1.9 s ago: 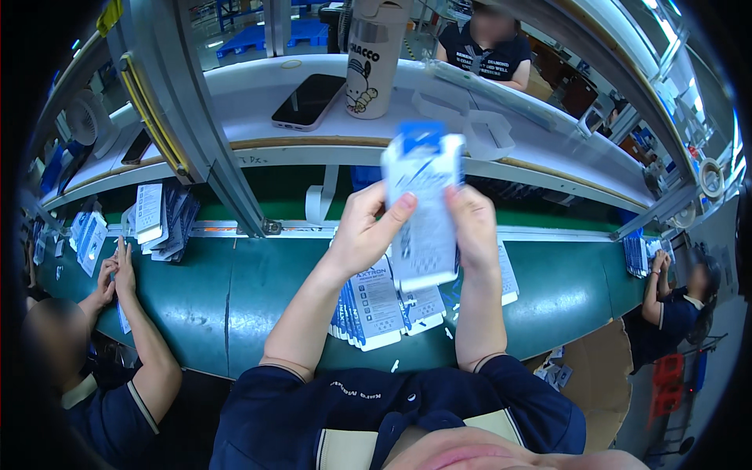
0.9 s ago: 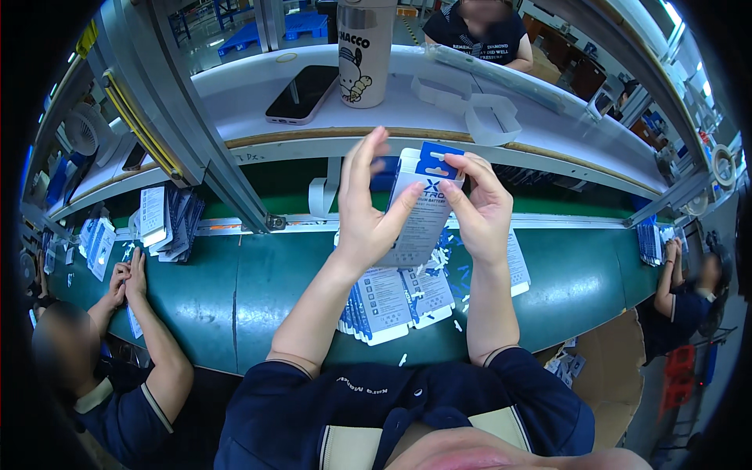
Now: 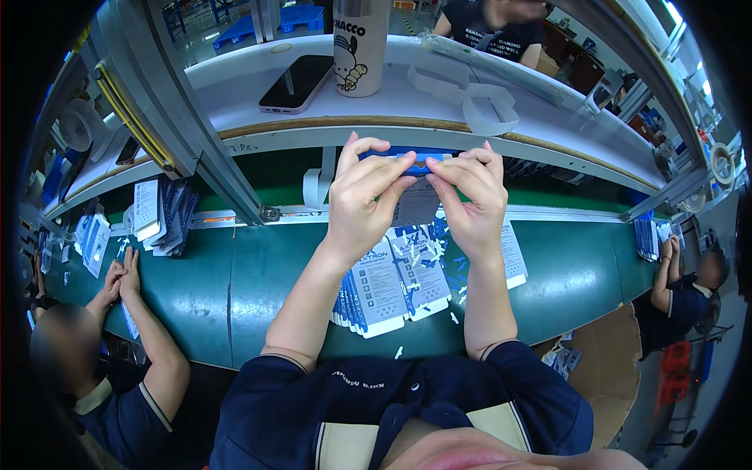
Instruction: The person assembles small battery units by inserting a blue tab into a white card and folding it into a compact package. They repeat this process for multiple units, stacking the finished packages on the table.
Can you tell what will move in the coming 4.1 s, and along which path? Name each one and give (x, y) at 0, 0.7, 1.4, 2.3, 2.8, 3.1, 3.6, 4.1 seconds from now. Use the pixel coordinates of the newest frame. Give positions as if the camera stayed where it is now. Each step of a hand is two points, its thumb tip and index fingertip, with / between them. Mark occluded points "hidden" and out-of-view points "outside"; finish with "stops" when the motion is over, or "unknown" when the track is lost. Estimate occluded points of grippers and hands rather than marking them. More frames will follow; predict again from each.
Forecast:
blue and white battery box: (415, 192) (418, 180) (415, 188) (411, 217) (418, 210) (415, 220) (417, 209) (420, 212)
left hand: (409, 181)/(416, 155) (406, 178)/(416, 162) (407, 182)/(410, 173) (413, 190)/(403, 192) (418, 192)/(406, 191) (419, 196)/(411, 196) (397, 167)/(402, 168) (403, 180)/(398, 161)
right hand: (430, 181)/(428, 162) (450, 167)/(449, 150) (433, 184)/(433, 170) (421, 197)/(420, 193) (425, 196)/(428, 190) (426, 208)/(419, 202) (422, 194)/(442, 141) (441, 185)/(457, 168)

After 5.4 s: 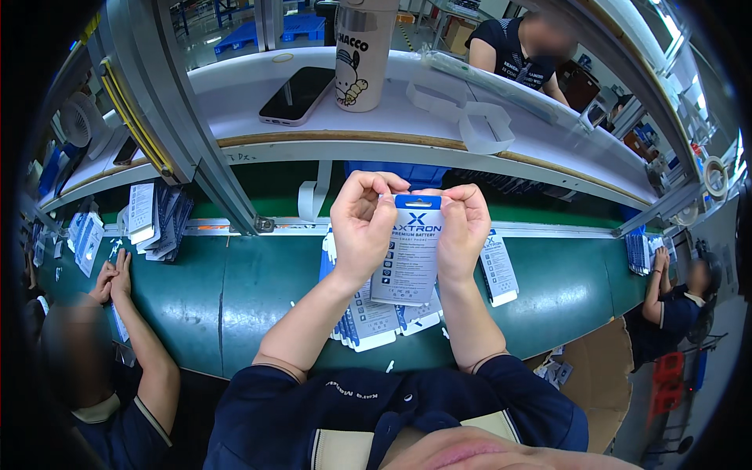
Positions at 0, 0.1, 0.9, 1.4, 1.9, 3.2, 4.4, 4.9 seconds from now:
blue and white battery box: (409, 250) (408, 251) (411, 312) (506, 267) (484, 286) stops
blue and white battery box: (419, 315) (419, 315) (419, 315) (419, 315) (402, 296) (395, 241) (439, 248) (439, 245)
left hand: (391, 196)/(388, 193) (392, 195)/(390, 194) (428, 219)/(410, 199) (407, 267)/(392, 220) (403, 237)/(396, 211) (389, 169)/(396, 146) (403, 212)/(413, 199) (418, 219)/(426, 205)
right hand: (443, 197)/(445, 196) (440, 194)/(443, 195) (449, 190)/(456, 185) (485, 266)/(514, 227) (447, 264)/(463, 236) (435, 251)/(445, 182) (454, 237)/(449, 182) (448, 244)/(453, 183)

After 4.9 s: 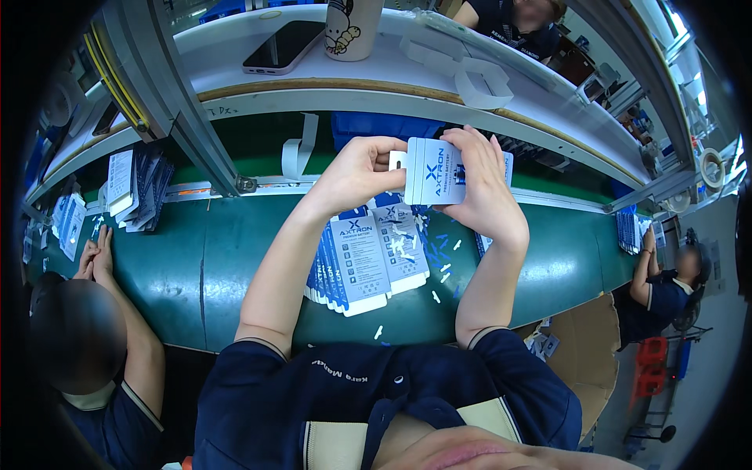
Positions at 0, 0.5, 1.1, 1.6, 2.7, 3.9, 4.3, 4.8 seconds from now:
blue and white battery box: (450, 172) (446, 174) (464, 171) (448, 172) (465, 148) (424, 146) (431, 167) (437, 163)
left hand: (410, 173)/(418, 159) (407, 169)/(412, 160) (434, 185)/(427, 111) (423, 165)/(425, 165) (442, 193)/(432, 196) (381, 125)/(403, 126) (423, 157)/(431, 151) (419, 154)/(427, 144)
right hand: (440, 202)/(448, 137) (439, 205)/(444, 140) (459, 222)/(440, 146) (447, 181)/(433, 170) (497, 136)/(476, 138) (404, 171)/(408, 145) (451, 145)/(478, 113) (446, 151)/(460, 112)

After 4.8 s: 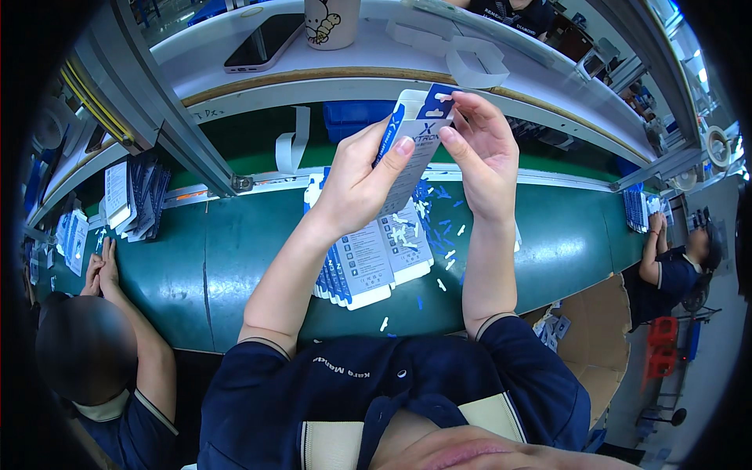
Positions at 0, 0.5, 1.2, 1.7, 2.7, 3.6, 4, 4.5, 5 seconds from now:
blue and white battery box: (410, 153) (409, 162) (408, 152) (407, 149) (396, 181) (402, 186) (396, 186) (407, 171) (406, 169)
left hand: (411, 140)/(420, 128) (403, 136)/(409, 104) (399, 135)/(409, 111) (394, 135)/(403, 115) (397, 146)/(392, 144) (413, 159)/(399, 163) (412, 158)/(400, 160) (410, 140)/(382, 96) (395, 135)/(370, 111)
right hand: (440, 134)/(453, 93) (433, 136)/(433, 110) (423, 135)/(419, 115) (428, 132)/(426, 122) (424, 148)/(425, 142) (413, 167)/(417, 165) (416, 173)/(425, 170) (430, 150)/(446, 101) (440, 143)/(459, 108)

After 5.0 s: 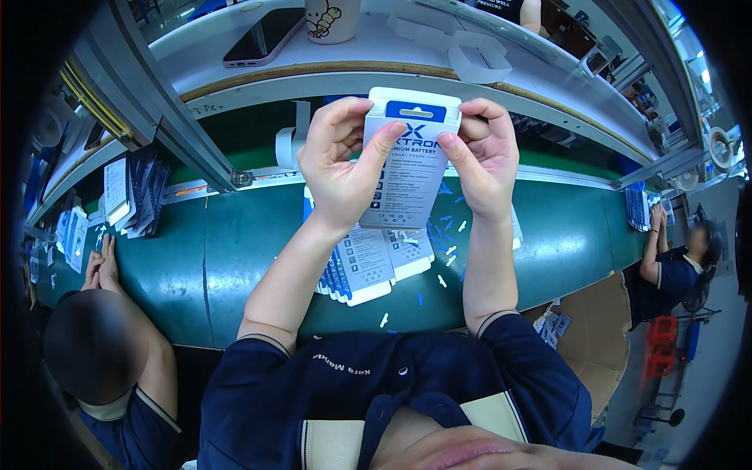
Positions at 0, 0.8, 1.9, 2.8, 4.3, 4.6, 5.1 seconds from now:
blue and white battery box: (408, 164) (403, 175) (402, 193) (407, 198) (500, 221) (500, 224) (483, 285)
left hand: (397, 130)/(371, 106) (394, 117)/(386, 106) (391, 134)/(384, 138) (372, 154)/(376, 137) (382, 109)/(377, 99) (374, 107)/(371, 106) (341, 93)/(348, 90)
right hand: (442, 138)/(461, 103) (452, 115)/(435, 107) (448, 137)/(452, 138) (459, 142)/(459, 145) (485, 225)/(505, 192) (486, 224)/(506, 192) (422, 227)/(449, 198)

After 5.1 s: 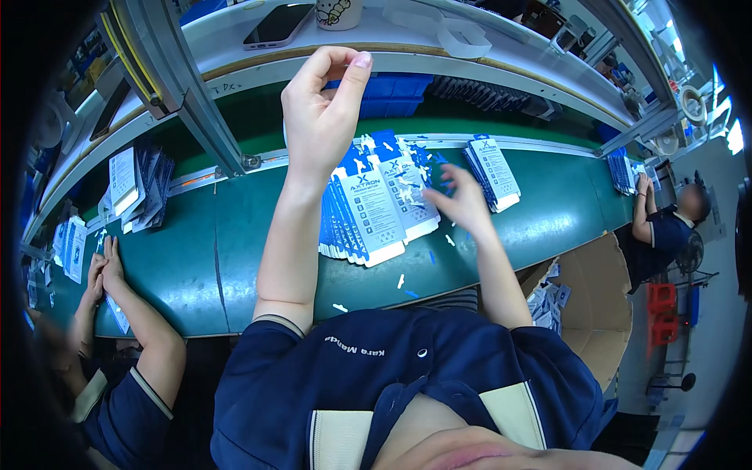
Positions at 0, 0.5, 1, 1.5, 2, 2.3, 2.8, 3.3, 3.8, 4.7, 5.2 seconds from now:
blue and white battery box: (410, 194) (432, 181) (456, 178) (477, 172) (476, 175) (503, 191) (368, 55) (511, 65) (513, 155) (453, 146) (444, 141)
left hand: (364, 59)/(365, 60) (372, 62)/(374, 60) (395, 75)/(397, 73) (385, 75)/(392, 71) (393, 87)/(394, 81) (462, 141)/(421, 58) (464, 173)/(419, 55) (419, 113)/(428, 96) (408, 113)/(416, 105) (431, 116)/(433, 98) (417, 114)/(429, 98)
right hand: (424, 195)/(446, 169) (448, 184)/(460, 172) (468, 172)/(475, 164) (490, 171)/(492, 161) (474, 181)/(482, 173) (459, 165)/(473, 152) (401, 168)/(432, 64) (479, 125)/(474, 63) (472, 114)/(467, 57) (486, 118)/(472, 63) (483, 118)/(463, 68)

